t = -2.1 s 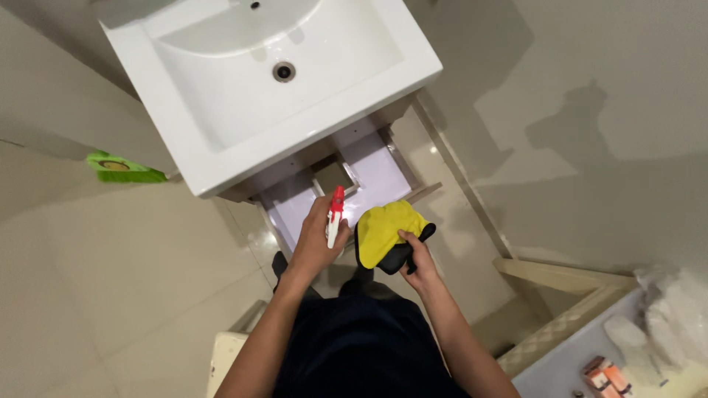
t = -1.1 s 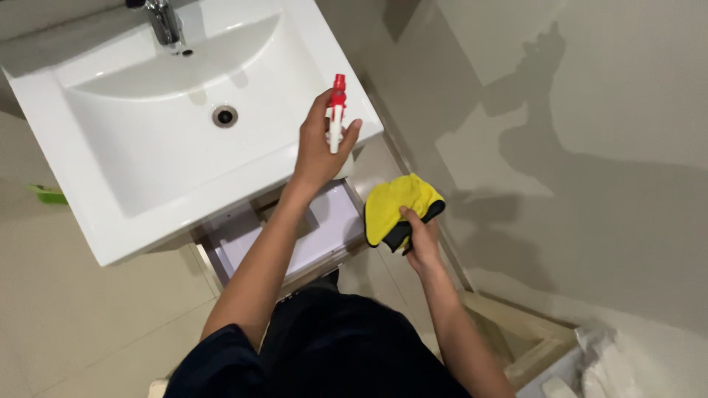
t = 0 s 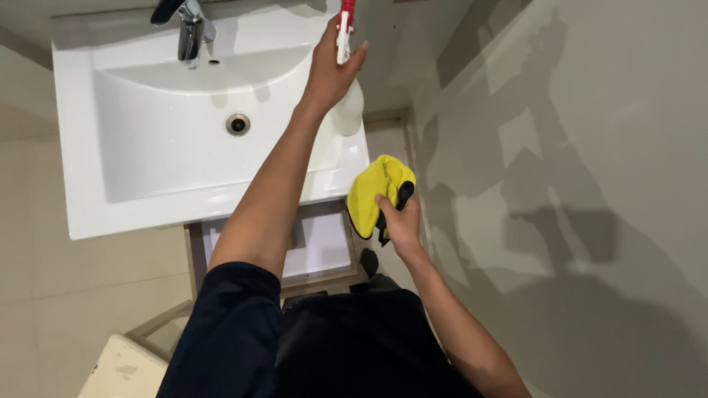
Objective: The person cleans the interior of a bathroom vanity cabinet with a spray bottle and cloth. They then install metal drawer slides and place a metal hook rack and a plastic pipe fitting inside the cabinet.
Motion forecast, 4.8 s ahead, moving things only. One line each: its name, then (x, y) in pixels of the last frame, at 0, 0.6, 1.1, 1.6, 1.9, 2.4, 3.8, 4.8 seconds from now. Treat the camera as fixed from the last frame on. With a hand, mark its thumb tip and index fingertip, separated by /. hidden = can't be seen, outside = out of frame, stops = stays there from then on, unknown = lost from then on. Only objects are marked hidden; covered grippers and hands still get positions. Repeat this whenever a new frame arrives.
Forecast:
white spray bottle with red nozzle: (347, 84) (347, 106) (347, 106) hidden hidden hidden hidden hidden
yellow and black cloth: (379, 196) (399, 161) (379, 172) (373, 201) (373, 201) hidden hidden hidden
left hand: (364, 47)/(347, 15) (363, 90)/(326, 37) (327, 206)/(319, 178) (323, 307)/(326, 292) (307, 359)/(314, 342) outside outside outside
right hand: (379, 195)/(381, 186) (389, 174)/(396, 162) (362, 203)/(383, 169) (379, 309)/(377, 309) (369, 354)/(369, 347) outside outside outside

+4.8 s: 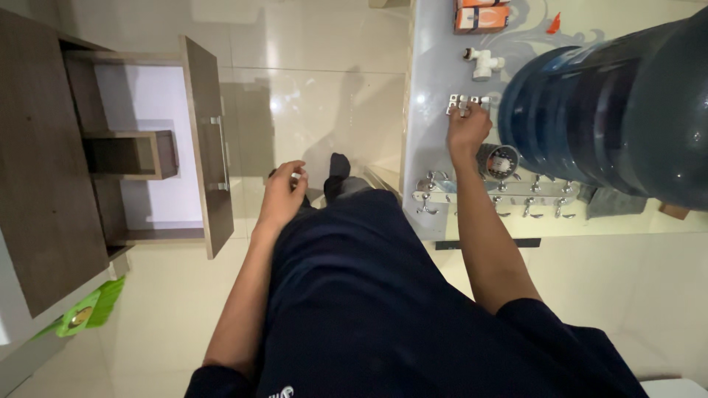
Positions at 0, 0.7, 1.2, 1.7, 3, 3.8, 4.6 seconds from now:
small metal bracket: (455, 105) (395, 125) (134, 197) (33, 255) hidden outside (20, 237)
left hand: (305, 177)/(304, 164) (275, 198)/(273, 185) (147, 203)/(144, 193) (71, 248)/(70, 242) (25, 239)/(6, 244) (19, 242)/outside (30, 239)/(12, 252)
right hand: (454, 111)/(463, 109) (396, 124)/(399, 119) (150, 202)/(133, 190) (44, 258)/(26, 253) (33, 219)/(32, 217) (27, 219)/(16, 222) (31, 230)/(26, 230)

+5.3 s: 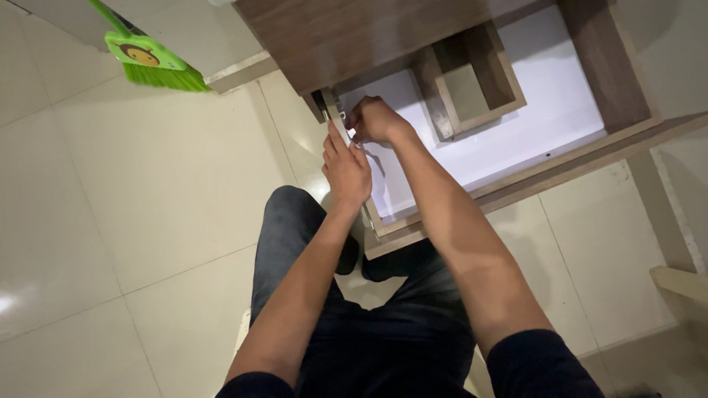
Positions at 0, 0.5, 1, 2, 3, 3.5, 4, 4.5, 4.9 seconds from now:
left hand: (356, 146)/(329, 122) (357, 145)/(329, 119) (356, 146)/(330, 119) (358, 144)/(328, 117) (509, 367)/(538, 351) outside outside outside outside
right hand: (361, 139)/(355, 126) (356, 128)/(355, 115) (360, 109)/(351, 108) (402, 116)/(396, 102) (529, 378)/(534, 364) outside outside outside outside

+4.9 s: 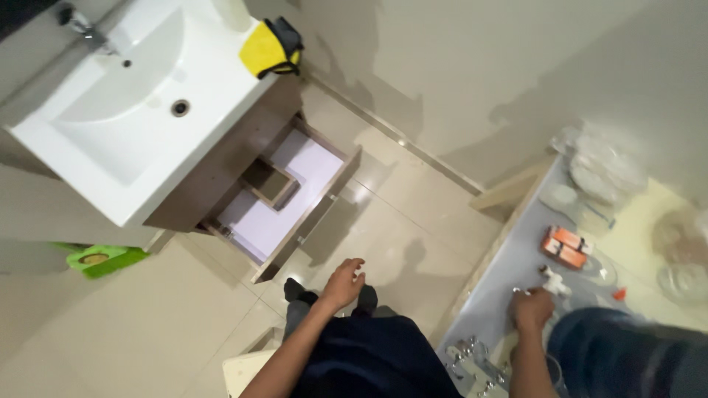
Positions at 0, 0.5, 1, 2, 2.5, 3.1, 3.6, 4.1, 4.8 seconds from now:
small metal bracket: (520, 291) (407, 244) (297, 246) (228, 251) (234, 258) (251, 255) (245, 267) (224, 289) (228, 268)
left hand: (362, 275)/(363, 262) (348, 261)/(349, 250) (281, 257)/(284, 246) (195, 260)/(200, 256) (205, 266)/(207, 261) (214, 257)/(217, 246) (194, 257)/(196, 250) (185, 268)/(187, 264) (199, 254)/(189, 255)
right hand: (517, 284)/(529, 285) (407, 241)/(408, 243) (283, 241)/(288, 251) (197, 255)/(203, 256) (199, 259)/(204, 257) (214, 242)/(220, 242) (212, 256)/(211, 256) (187, 267)/(192, 264) (210, 242)/(214, 240)

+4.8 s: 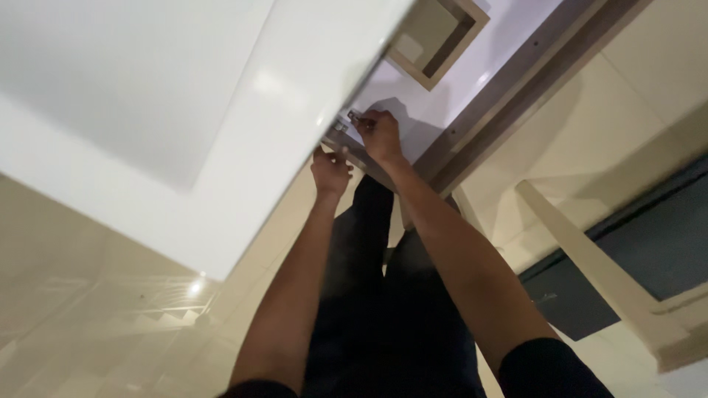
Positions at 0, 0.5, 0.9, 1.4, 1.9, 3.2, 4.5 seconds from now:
small metal bracket: (354, 116) (347, 114) (341, 113) (335, 111) stops
left hand: (346, 149)/(325, 141) (343, 151)/(344, 145) (350, 150)/(344, 148) (351, 145)/(319, 128) (359, 156)/(338, 143) (678, 321)/(682, 305) outside
right hand: (357, 123)/(362, 118) (325, 120)/(327, 104) (363, 107)/(361, 103) (369, 118)/(366, 111) (420, 166)/(419, 153) outside outside

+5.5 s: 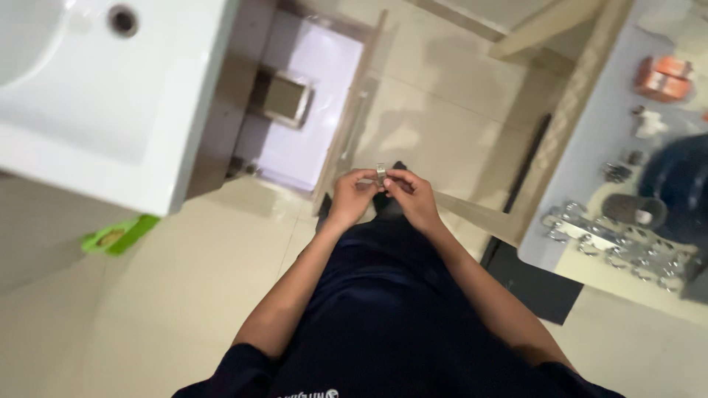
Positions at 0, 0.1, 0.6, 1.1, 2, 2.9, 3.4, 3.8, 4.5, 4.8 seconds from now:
small metal bracket: (381, 177) (357, 176) (304, 177) (282, 175) hidden (254, 171) stops
left hand: (378, 184)/(379, 176) (352, 184)/(351, 178) (265, 195)/(262, 189) (240, 169)/(219, 172) (245, 179)/(239, 171) (237, 172)/(205, 164) (265, 195)/(239, 183) (295, 190)/(287, 174) (453, 145)/(451, 131) (535, 110)/(531, 97)
right hand: (386, 184)/(383, 173) (357, 183)/(354, 174) (286, 172)/(285, 166) (253, 159)/(256, 157) (214, 129)/(220, 132) (239, 145)/(241, 139) (301, 164)/(302, 158) (355, 172)/(355, 165) (562, 136)/(564, 130) (684, 94)/(696, 86)

